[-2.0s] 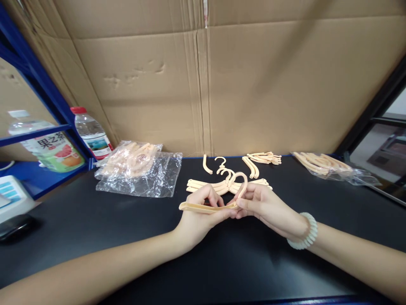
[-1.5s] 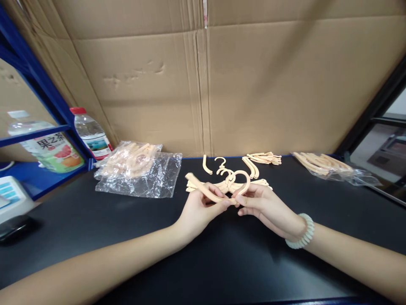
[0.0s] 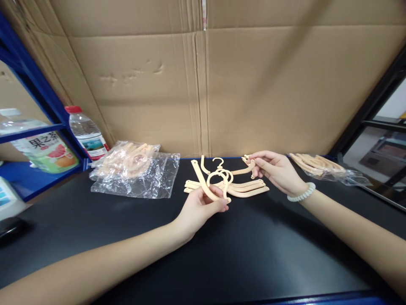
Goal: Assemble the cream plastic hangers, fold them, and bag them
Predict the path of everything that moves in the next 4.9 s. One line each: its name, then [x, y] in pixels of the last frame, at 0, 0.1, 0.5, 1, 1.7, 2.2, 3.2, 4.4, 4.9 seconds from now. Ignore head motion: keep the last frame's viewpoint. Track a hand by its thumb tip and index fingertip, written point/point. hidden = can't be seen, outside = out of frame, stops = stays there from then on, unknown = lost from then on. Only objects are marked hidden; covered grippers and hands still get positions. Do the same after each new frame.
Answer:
cream hanger hook: [222, 180] [222, 179] [222, 179] [222, 180] [227, 190] [229, 193] [226, 154] [229, 178] [229, 182]
cream curved hanger arm: [205, 186] [205, 185] [204, 186] [204, 185] [204, 189] [204, 189] [195, 168] [208, 202] [208, 202]
cream curved hanger arm: [242, 171] [240, 169] [234, 160] [245, 170] [239, 175] [241, 184] [253, 174] [248, 198] [249, 202]
left hand: [231, 201]/[222, 197] [231, 201]/[222, 197] [230, 200]/[222, 196] [231, 201]/[222, 197] [230, 209]/[224, 205] [230, 206]/[224, 203] [203, 172]/[200, 169] [196, 200]/[192, 204] [197, 199]/[193, 203]
right hand: [254, 159]/[249, 159] [254, 162]/[248, 159] [254, 165]/[250, 160] [236, 192]/[233, 186] [232, 198]/[226, 187] [230, 203]/[231, 198] [248, 177]/[247, 174] [264, 197]/[270, 196] [264, 199]/[269, 199]

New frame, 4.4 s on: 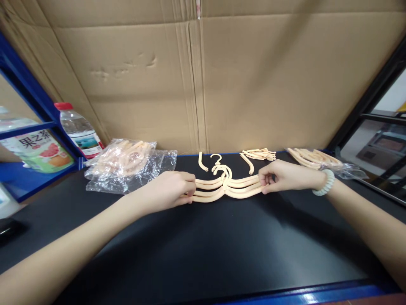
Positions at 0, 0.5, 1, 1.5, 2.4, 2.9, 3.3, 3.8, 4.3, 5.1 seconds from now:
cream curved hanger arm: [205, 198] [205, 199] [205, 197] [205, 195] [209, 194] [212, 194] [212, 195] [212, 194] [207, 195] [207, 195]
left hand: [193, 197]/[189, 201] [193, 196]/[190, 200] [192, 191]/[188, 196] [194, 194]/[199, 187] [207, 195]/[212, 182] [203, 196]/[212, 198] [205, 201]/[204, 209] [203, 202]/[204, 210] [202, 201]/[204, 209] [186, 184]/[188, 192]
right hand: [261, 192]/[267, 191] [261, 194]/[267, 194] [262, 189]/[265, 189] [260, 184]/[258, 179] [246, 193]/[238, 180] [264, 189]/[266, 183] [266, 187]/[272, 186] [272, 188]/[279, 189] [275, 194]/[285, 194] [281, 197]/[289, 196]

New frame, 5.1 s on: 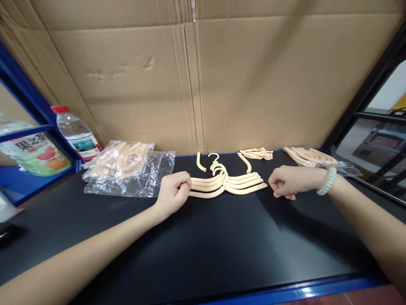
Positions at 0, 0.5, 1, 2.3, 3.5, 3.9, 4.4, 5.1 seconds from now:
cream curved hanger arm: [199, 163] [200, 164] hidden [203, 194] [206, 198] [204, 195] [207, 191] [201, 186]
cream hanger hook: [216, 158] [216, 158] [212, 157] [247, 171] [236, 177] [237, 178] [230, 186] [223, 177]
left hand: [184, 184]/[186, 192] [198, 158]/[196, 157] unknown
right hand: [278, 196]/[285, 195] [232, 157]/[226, 157] [209, 157]/[209, 153] [235, 188]/[235, 186] [230, 192]/[231, 193] [229, 193]/[230, 194] [225, 200]/[226, 200] [252, 168]/[246, 171]

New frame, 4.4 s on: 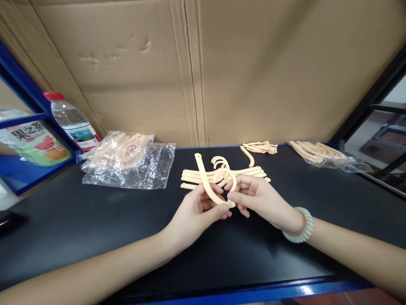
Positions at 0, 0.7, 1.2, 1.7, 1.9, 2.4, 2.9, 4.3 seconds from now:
cream curved hanger arm: [207, 185] [200, 179] [196, 179] [198, 180] [199, 180] [201, 183] [199, 184] [205, 194]
cream hanger hook: [232, 180] [224, 170] [218, 170] [219, 171] [220, 172] [224, 187] [218, 192] [225, 173]
cream curved hanger arm: [249, 156] [249, 153] [248, 154] [226, 162] [225, 164] [239, 175] [236, 182] [244, 193]
left hand: [232, 206]/[222, 194] [224, 194]/[220, 191] [221, 195]/[219, 192] [224, 197]/[222, 194] [225, 199]/[223, 196] [227, 206]/[225, 202] [228, 208]/[221, 206] [197, 193]/[192, 195]
right hand: [225, 194]/[227, 194] [254, 162]/[248, 165] [258, 151]/[254, 151] [240, 175]/[236, 169] [234, 187]/[229, 177] [227, 202]/[224, 194] [224, 212]/[225, 208] [263, 190]/[266, 192]

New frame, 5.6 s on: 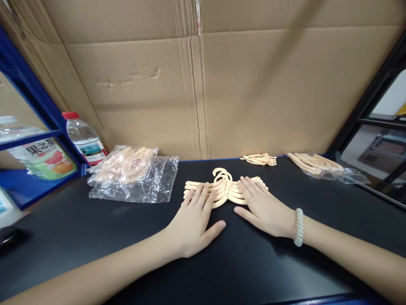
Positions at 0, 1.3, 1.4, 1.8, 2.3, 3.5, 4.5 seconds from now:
cream curved hanger arm: [214, 204] [206, 183] [200, 184] [200, 184] [200, 184] [200, 184] [204, 184]
cream hanger hook: [225, 181] [220, 167] stops
cream curved hanger arm: [241, 202] [239, 180] stops
left hand: [224, 223]/[216, 192] [207, 199]/[216, 189] [208, 205]/[217, 205] [207, 208]/[215, 210] [208, 209]/[215, 209] [204, 204]/[210, 204] [195, 195]/[204, 188]
right hand: [233, 209]/[236, 183] [229, 191]/[221, 186] [228, 198]/[223, 199] [228, 196]/[222, 200] [228, 197]/[221, 200] [230, 200]/[223, 201] [247, 169]/[240, 168]

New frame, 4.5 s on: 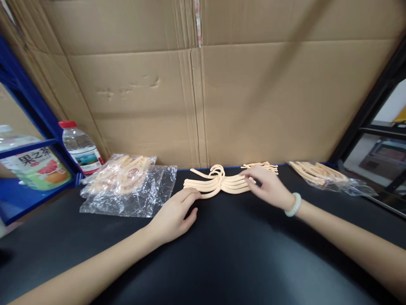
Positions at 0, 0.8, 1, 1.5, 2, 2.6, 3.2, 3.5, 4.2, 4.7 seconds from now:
cream hanger hook: [219, 175] [219, 176] [219, 176] [216, 163] [220, 167] [218, 169] [218, 171] [218, 174] [217, 161] [220, 175]
thin cream hanger extension with clip: hidden [268, 168] [268, 163] [262, 156] [275, 172] [269, 175] [264, 180] [261, 181] [269, 176] [277, 188]
left hand: [194, 209]/[204, 201] [195, 199]/[200, 199] [194, 198]/[198, 201] [189, 198]/[200, 193] [191, 199]/[200, 199] [190, 198]/[198, 199] [190, 199]/[198, 199] [191, 199]/[199, 199] [195, 201]/[202, 196] [179, 202]/[185, 208]
right hand: [249, 180]/[242, 179] [273, 168]/[272, 170] [277, 161]/[275, 163] [276, 154]/[275, 156] [259, 183]/[262, 185] [261, 183]/[261, 190] [258, 190]/[263, 194] [257, 192]/[263, 196] [258, 184]/[264, 189] [278, 180]/[277, 182]

